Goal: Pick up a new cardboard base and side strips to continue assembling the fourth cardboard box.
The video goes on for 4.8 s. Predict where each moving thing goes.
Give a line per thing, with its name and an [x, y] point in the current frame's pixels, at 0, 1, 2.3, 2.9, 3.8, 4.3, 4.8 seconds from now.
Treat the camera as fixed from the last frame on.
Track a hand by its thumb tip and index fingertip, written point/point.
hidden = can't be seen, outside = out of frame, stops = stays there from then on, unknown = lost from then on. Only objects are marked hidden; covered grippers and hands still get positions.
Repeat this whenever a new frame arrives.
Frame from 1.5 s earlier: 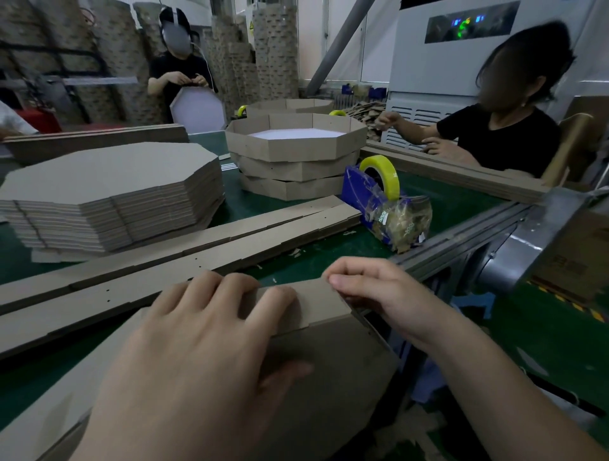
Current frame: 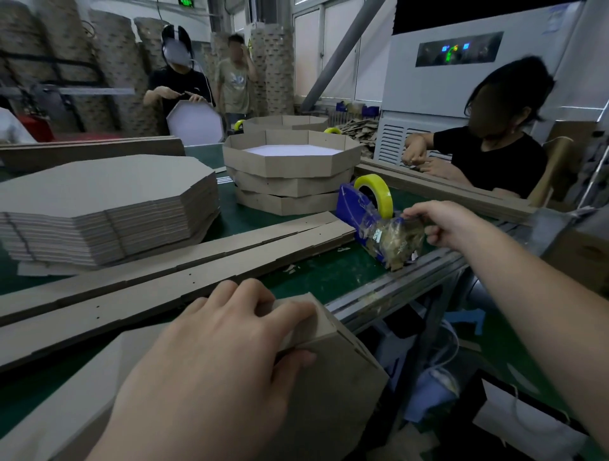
assembled octagonal cardboard box: [276, 394] [267, 392] [259, 401] [258, 395] [267, 388] [261, 392] [259, 394]
left hand: [310, 367]/[308, 327] [312, 321]/[318, 282] [304, 390]/[306, 354] [291, 343]/[309, 323] [293, 338]/[304, 316] [293, 340]/[279, 323] [296, 352]/[271, 334]
right hand: [404, 213]/[403, 221] [410, 236]/[414, 247] [322, 326]/[348, 339] [411, 193]/[413, 211] [429, 222]/[436, 224] [438, 254]/[435, 268] [309, 273]/[317, 291]

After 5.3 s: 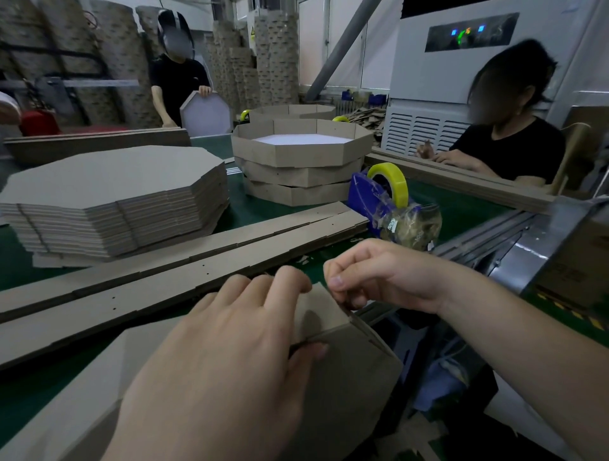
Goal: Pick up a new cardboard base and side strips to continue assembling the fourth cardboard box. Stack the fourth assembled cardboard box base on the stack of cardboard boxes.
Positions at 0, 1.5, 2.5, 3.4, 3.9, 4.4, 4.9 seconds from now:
assembled octagonal cardboard box: [285, 390] [266, 432] [400, 305] [297, 88] [303, 120] stops
left hand: [332, 347]/[311, 296] [305, 397]/[307, 336] unknown
right hand: [328, 289]/[339, 301] [308, 393]/[281, 286] unknown

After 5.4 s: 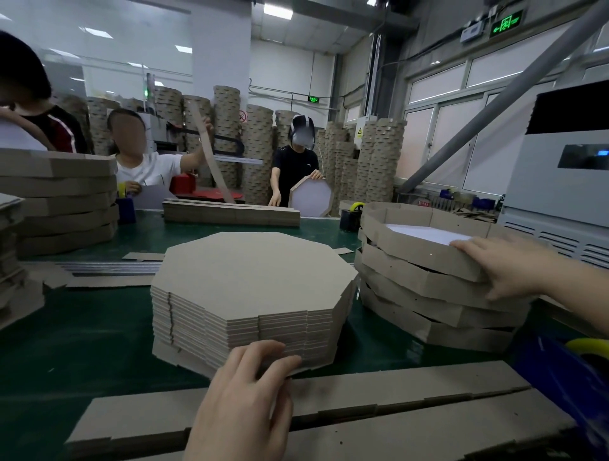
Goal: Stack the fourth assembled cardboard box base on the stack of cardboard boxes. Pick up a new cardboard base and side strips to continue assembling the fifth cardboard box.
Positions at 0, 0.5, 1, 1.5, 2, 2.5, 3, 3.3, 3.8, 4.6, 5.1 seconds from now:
assembled octagonal cardboard box: [445, 240] [462, 247] stops
flat octagonal cardboard base: [255, 271] [255, 274] [294, 380] hidden hidden hidden hidden hidden hidden hidden hidden
long cardboard side strip: [400, 435] [400, 435] [400, 435] [400, 435] [400, 435] outside [377, 441] outside outside outside outside
left hand: [286, 410]/[302, 375] [273, 370]/[273, 370] [169, 443]/[194, 438] unknown
right hand: [470, 293]/[449, 238] [289, 322]/[286, 285] outside unknown

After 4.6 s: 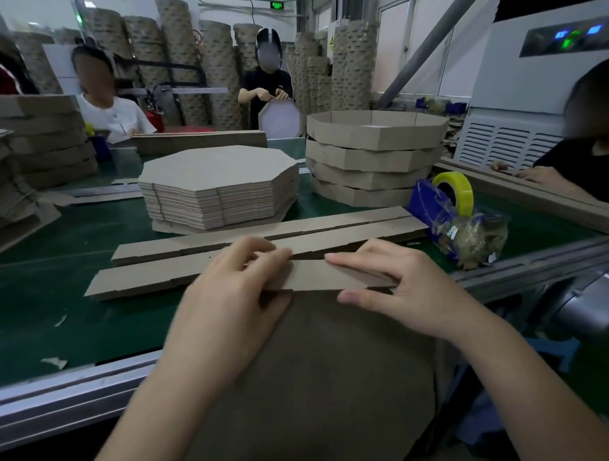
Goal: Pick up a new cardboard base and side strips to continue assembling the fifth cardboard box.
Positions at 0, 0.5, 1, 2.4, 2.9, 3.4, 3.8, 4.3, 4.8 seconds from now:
flat octagonal cardboard base: [314, 380] [311, 378] [301, 380] [322, 371] [338, 352] [338, 351] [338, 348] [342, 351] [319, 358]
long cardboard side strip: [319, 276] [311, 259] [295, 279] [343, 280] [363, 266] [364, 266] [365, 265] [368, 266] [359, 266]
left hand: [287, 294]/[287, 254] [296, 322]/[250, 230] [291, 332]/[248, 237] [337, 295]/[353, 277] [342, 277]/[354, 270] [337, 278]/[351, 272] [336, 276]/[349, 269] [347, 284]/[345, 284] [331, 283]/[340, 279]
right hand: [342, 293]/[323, 252] [359, 283]/[337, 237] [339, 308]/[319, 252] [348, 307]/[332, 254] [490, 200]/[487, 220] [489, 202]/[491, 204] [508, 235]/[513, 242] [460, 233]/[461, 237] [342, 290]/[337, 297]

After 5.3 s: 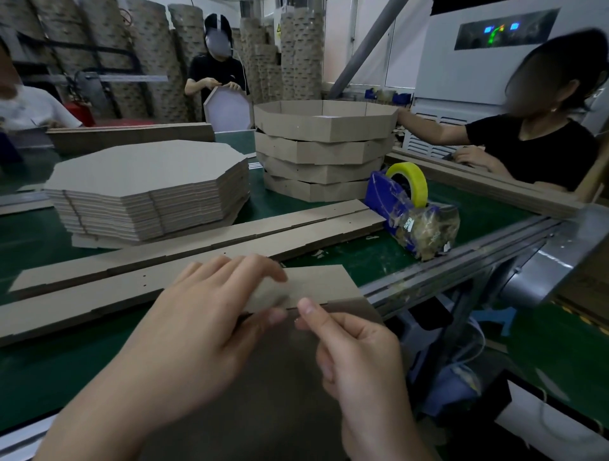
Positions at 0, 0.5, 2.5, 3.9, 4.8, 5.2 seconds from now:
flat octagonal cardboard base: [276, 399] [270, 402] [295, 418] [311, 395] [326, 381] [330, 380]
long cardboard side strip: [309, 285] [307, 287] [297, 323] [334, 314] [339, 303] [343, 302]
left hand: [284, 312]/[289, 288] [284, 304]/[305, 294] [274, 392]/[290, 331] [309, 334]/[327, 311] [313, 316]/[329, 302] [319, 321]/[328, 308]
right hand: [296, 301]/[288, 331] [292, 330]/[276, 337] [335, 312]/[328, 297] [352, 272]/[342, 291] [470, 211]/[480, 214] [475, 238]/[474, 245]

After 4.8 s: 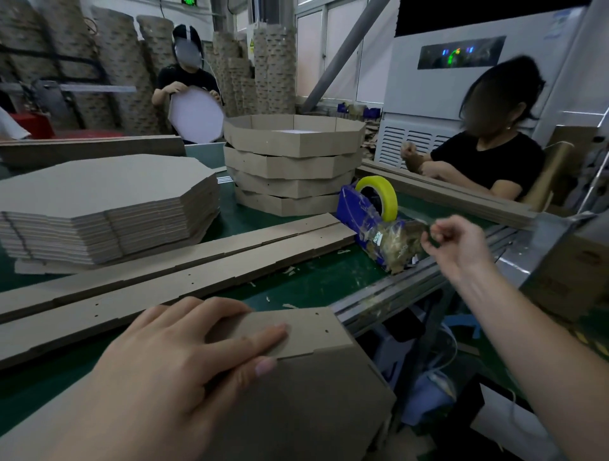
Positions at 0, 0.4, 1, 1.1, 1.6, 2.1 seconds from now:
flat octagonal cardboard base: [285, 418] [290, 417] [266, 433] [267, 434] [266, 439] [266, 427]
left hand: [271, 348]/[290, 329] [277, 353]/[290, 335] [276, 379]/[284, 343] [275, 382]/[282, 344] [274, 369]/[296, 338] [289, 350]/[275, 353]
right hand: [433, 224]/[442, 228] [439, 250]/[438, 258] [293, 359]/[270, 379] [291, 358]/[271, 383] [282, 388]/[261, 391] [279, 371]/[279, 426]

